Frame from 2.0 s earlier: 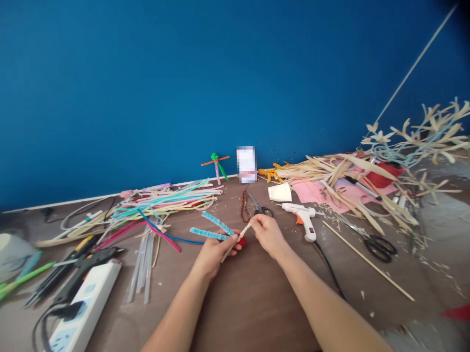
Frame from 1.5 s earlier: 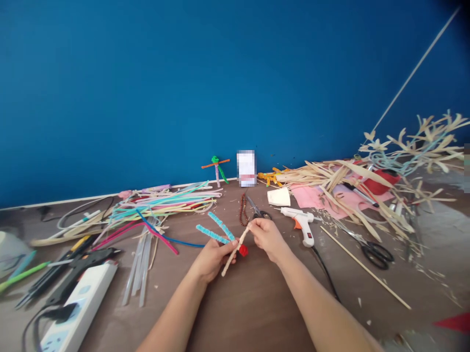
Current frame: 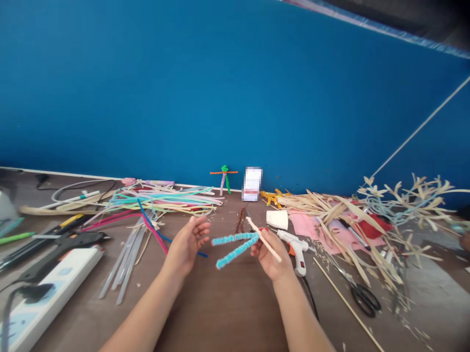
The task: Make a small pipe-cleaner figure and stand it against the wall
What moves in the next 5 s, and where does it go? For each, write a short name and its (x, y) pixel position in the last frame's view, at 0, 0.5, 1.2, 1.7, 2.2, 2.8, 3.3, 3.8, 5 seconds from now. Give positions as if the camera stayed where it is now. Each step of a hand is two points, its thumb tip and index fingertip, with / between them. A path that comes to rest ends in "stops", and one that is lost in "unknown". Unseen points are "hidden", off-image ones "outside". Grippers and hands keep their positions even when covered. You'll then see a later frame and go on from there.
pipe-cleaner figure with red head and light-blue legs: (249, 241) (230, 251) (231, 253) (230, 253) (231, 253) (230, 251) (230, 250) (232, 243) (231, 225)
left hand: (199, 219)/(208, 220) (235, 251)/(233, 248) (232, 244)/(232, 243) (229, 242)/(234, 243) (230, 244)/(233, 250) (225, 240)/(231, 241) (225, 239)/(231, 241) (235, 248)/(236, 242) (232, 223)/(232, 235)
right hand: (261, 231)/(259, 233) (255, 228)/(239, 239) (234, 244)/(235, 246) (237, 241)/(235, 246) (238, 241)/(237, 246) (241, 239)/(239, 244) (241, 238)/(236, 243) (235, 242)/(232, 244) (233, 222)/(232, 227)

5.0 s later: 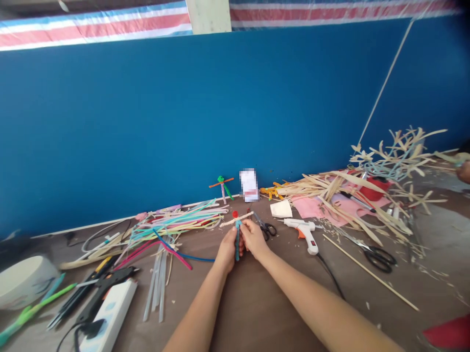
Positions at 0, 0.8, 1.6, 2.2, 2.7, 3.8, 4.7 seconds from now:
pipe-cleaner figure with red head and light-blue legs: (238, 228) (243, 225) (243, 224) (241, 224) (244, 222) (234, 226) (229, 233)
right hand: (239, 224)/(239, 229) (246, 221)/(246, 228) (245, 222)/(245, 229) (244, 224)/(243, 227) (247, 222)/(245, 223) (242, 227)/(242, 232) (238, 231)/(240, 239)

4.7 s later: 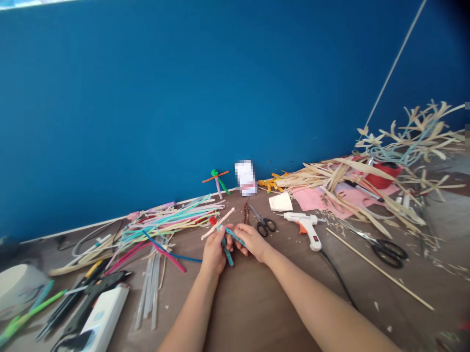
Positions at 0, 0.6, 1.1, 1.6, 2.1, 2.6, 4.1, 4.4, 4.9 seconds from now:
pipe-cleaner figure with red head and light-blue legs: (222, 233) (225, 233) (226, 233) (227, 227) (237, 220) (239, 224) (247, 216) (247, 215) (232, 230)
left hand: (225, 226)/(232, 227) (229, 227)/(235, 231) (229, 227)/(236, 227) (230, 227)/(235, 225) (234, 230)/(238, 236) (237, 232)/(242, 236) (246, 244)/(244, 236) (245, 243)/(244, 243) (228, 230)/(232, 229)
right hand: (233, 230)/(235, 238) (230, 234)/(235, 239) (231, 234)/(234, 237) (233, 229)/(236, 234) (236, 227)/(237, 228) (235, 230)/(235, 230) (240, 221)/(243, 225) (240, 221)/(241, 223) (230, 240)/(232, 243)

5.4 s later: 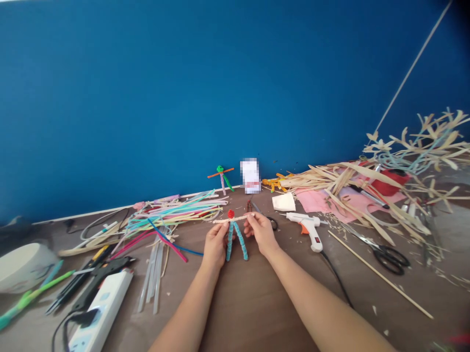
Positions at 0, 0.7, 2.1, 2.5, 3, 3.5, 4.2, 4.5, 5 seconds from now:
left hand: (228, 223)/(229, 223) (216, 220)/(217, 220) (218, 222)/(220, 226) (219, 220)/(225, 226) (217, 220)/(219, 233) stops
right hand: (247, 215)/(243, 217) (253, 213)/(247, 214) (254, 211)/(251, 216) (255, 211)/(252, 215) (252, 212)/(249, 215) (250, 213)/(248, 221) (252, 213)/(253, 222) stops

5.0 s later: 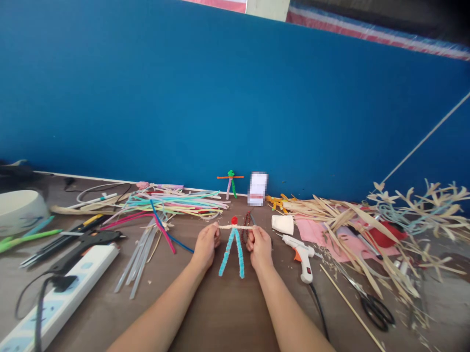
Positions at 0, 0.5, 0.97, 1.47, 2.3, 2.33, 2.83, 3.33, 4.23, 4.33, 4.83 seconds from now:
pipe-cleaner figure with red head and light-blue legs: (234, 237) (235, 237) (235, 237) (235, 235) (233, 228) (231, 227) (229, 226) (241, 217) (229, 225) (227, 224) (235, 208)
left hand: (218, 223)/(216, 236) (218, 223)/(215, 237) (219, 224)/(214, 237) (218, 222)/(226, 232) (231, 230)/(231, 237) (231, 230)/(231, 237) (227, 228)/(228, 235) (239, 238)/(240, 234) (236, 234)/(236, 228) (235, 233)/(234, 229) (238, 214)/(236, 215)
right hand: (253, 225)/(251, 232) (254, 225)/(252, 233) (254, 225)/(252, 232) (238, 230)/(237, 235) (238, 232)/(233, 234) (237, 233)/(233, 235) (236, 234)/(232, 241) unknown

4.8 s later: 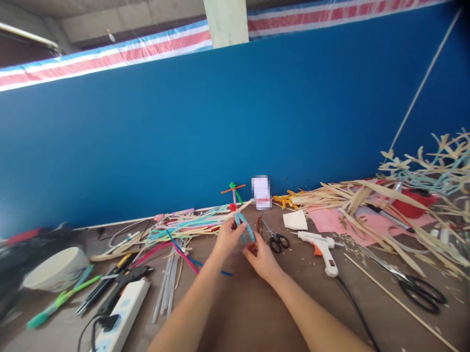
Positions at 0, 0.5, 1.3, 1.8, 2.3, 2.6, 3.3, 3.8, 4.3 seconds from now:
pipe-cleaner figure with red head and light-blue legs: (239, 219) (220, 205) (206, 205) (208, 196) (214, 198) (215, 197) stops
left hand: (245, 223)/(244, 225) (225, 209)/(224, 210) (214, 209)/(216, 210) (215, 200)/(213, 201) (219, 198)/(217, 202) (220, 197)/(218, 200) (215, 202)/(215, 201) (209, 270)/(217, 269) (181, 292)/(185, 275)
right hand: (245, 250)/(247, 231) (247, 246)/(247, 233) (248, 246)/(247, 236) (247, 246)/(246, 236) (248, 246)/(246, 237) (247, 245)/(246, 238) (247, 245)/(245, 239) (247, 246)/(244, 243) (247, 247)/(244, 246)

